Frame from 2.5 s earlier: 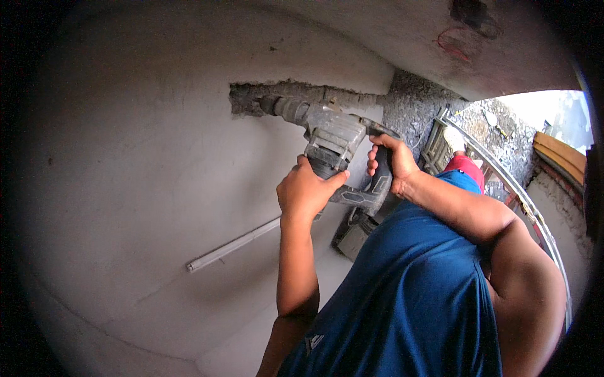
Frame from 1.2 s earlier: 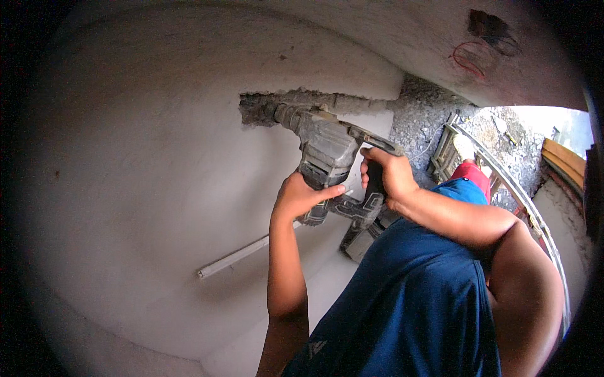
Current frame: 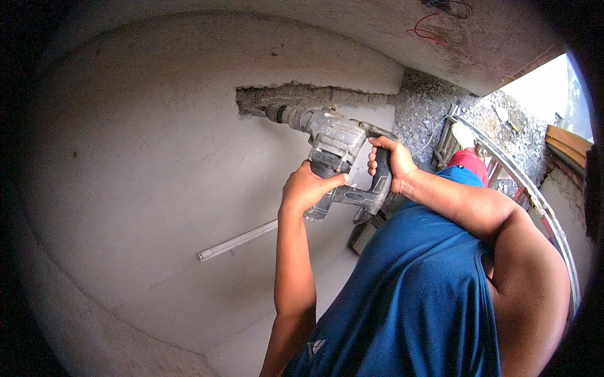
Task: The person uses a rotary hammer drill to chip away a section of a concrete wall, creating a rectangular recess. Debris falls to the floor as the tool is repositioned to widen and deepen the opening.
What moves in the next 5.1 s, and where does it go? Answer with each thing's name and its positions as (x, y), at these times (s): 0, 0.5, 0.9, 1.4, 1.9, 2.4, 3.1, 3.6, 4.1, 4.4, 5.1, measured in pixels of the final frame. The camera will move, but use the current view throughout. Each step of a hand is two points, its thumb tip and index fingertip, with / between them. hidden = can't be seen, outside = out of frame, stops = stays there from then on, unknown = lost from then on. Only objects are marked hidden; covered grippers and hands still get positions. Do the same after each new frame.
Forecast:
gray rotary hammer drill: (337, 145) (337, 144) (338, 147) (336, 142) (334, 140) (338, 138) (339, 134) (337, 133) (331, 125) (328, 122) (338, 141)
left hand: (343, 179)/(330, 170) (346, 180)/(327, 169) (345, 181)/(320, 170) (345, 180)/(328, 167) (346, 174)/(332, 165) (346, 176)/(330, 162) (346, 172)/(331, 154) (350, 168)/(334, 153) (354, 159)/(341, 147) (352, 153)/(343, 145) (348, 178)/(334, 163)
right hand: (372, 140)/(374, 148) (372, 139)/(374, 147) (372, 143)/(375, 153) (371, 142)/(372, 152) (369, 133)/(366, 140) (378, 144)/(371, 149) (373, 149)/(369, 153) (373, 137)/(370, 141) (363, 120)/(366, 132) (358, 112)/(361, 126) (375, 145)/(371, 149)

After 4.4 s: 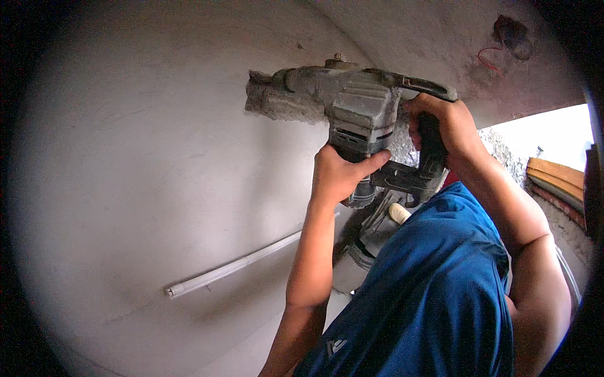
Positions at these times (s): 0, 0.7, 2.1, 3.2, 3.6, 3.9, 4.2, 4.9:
gray rotary hammer drill: (362, 113) (362, 142) (349, 167) (365, 164) (328, 152) (323, 149) (296, 179) (342, 163)
left hand: (383, 157)/(366, 148) (368, 189)/(347, 173) (355, 207)/(319, 187) (368, 200)/(354, 182) (347, 198)/(331, 168) (343, 194)/(329, 166) (328, 218)/(310, 189) (360, 195)/(343, 168)
right hand: (410, 100)/(410, 119) (409, 150)/(401, 155) (378, 182)/(380, 189) (416, 182)/(410, 193) (349, 195)/(354, 173) (342, 200)/(355, 174) (306, 246)/(328, 212) (361, 208)/(364, 190)

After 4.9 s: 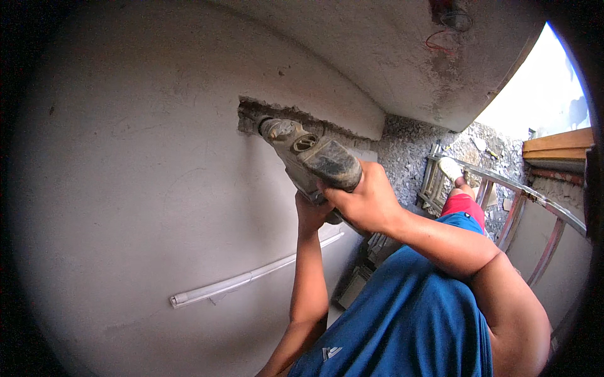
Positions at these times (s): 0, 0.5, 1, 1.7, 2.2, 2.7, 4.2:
gray rotary hammer drill: (313, 163) (311, 145) (311, 120) (263, 81) (250, 85) (232, 109) (341, 174)
left hand: (338, 193)/(323, 173) (337, 179)/(323, 162) (355, 151)/(338, 136) (314, 86)/(310, 83) (296, 85)/(305, 84) (273, 90)/(283, 79) (345, 208)/(324, 194)
right hand: (325, 191)/(329, 178) (323, 169)/(327, 157) (320, 124)/(336, 108) (247, 67)/(269, 48) (231, 80)/(241, 65) (209, 112)/(208, 99) (374, 179)/(371, 182)

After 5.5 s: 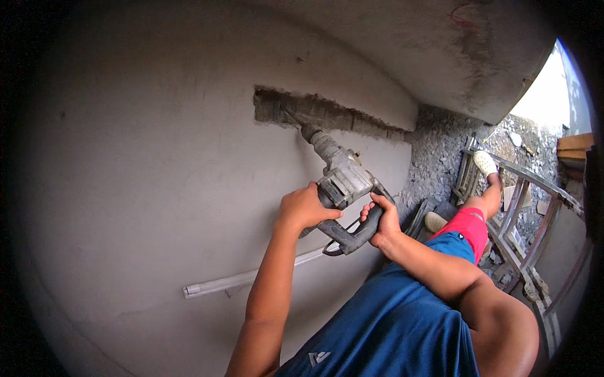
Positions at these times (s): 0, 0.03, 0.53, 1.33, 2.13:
left hand: (339, 218)/(313, 194) (339, 218)/(313, 194) (343, 212)/(317, 191) (351, 213)/(326, 200) (347, 215)/(325, 203)
right hand: (373, 192)/(373, 202) (373, 192)/(373, 203) (375, 184)/(374, 193) (377, 176)/(377, 184) (372, 181)/(371, 188)

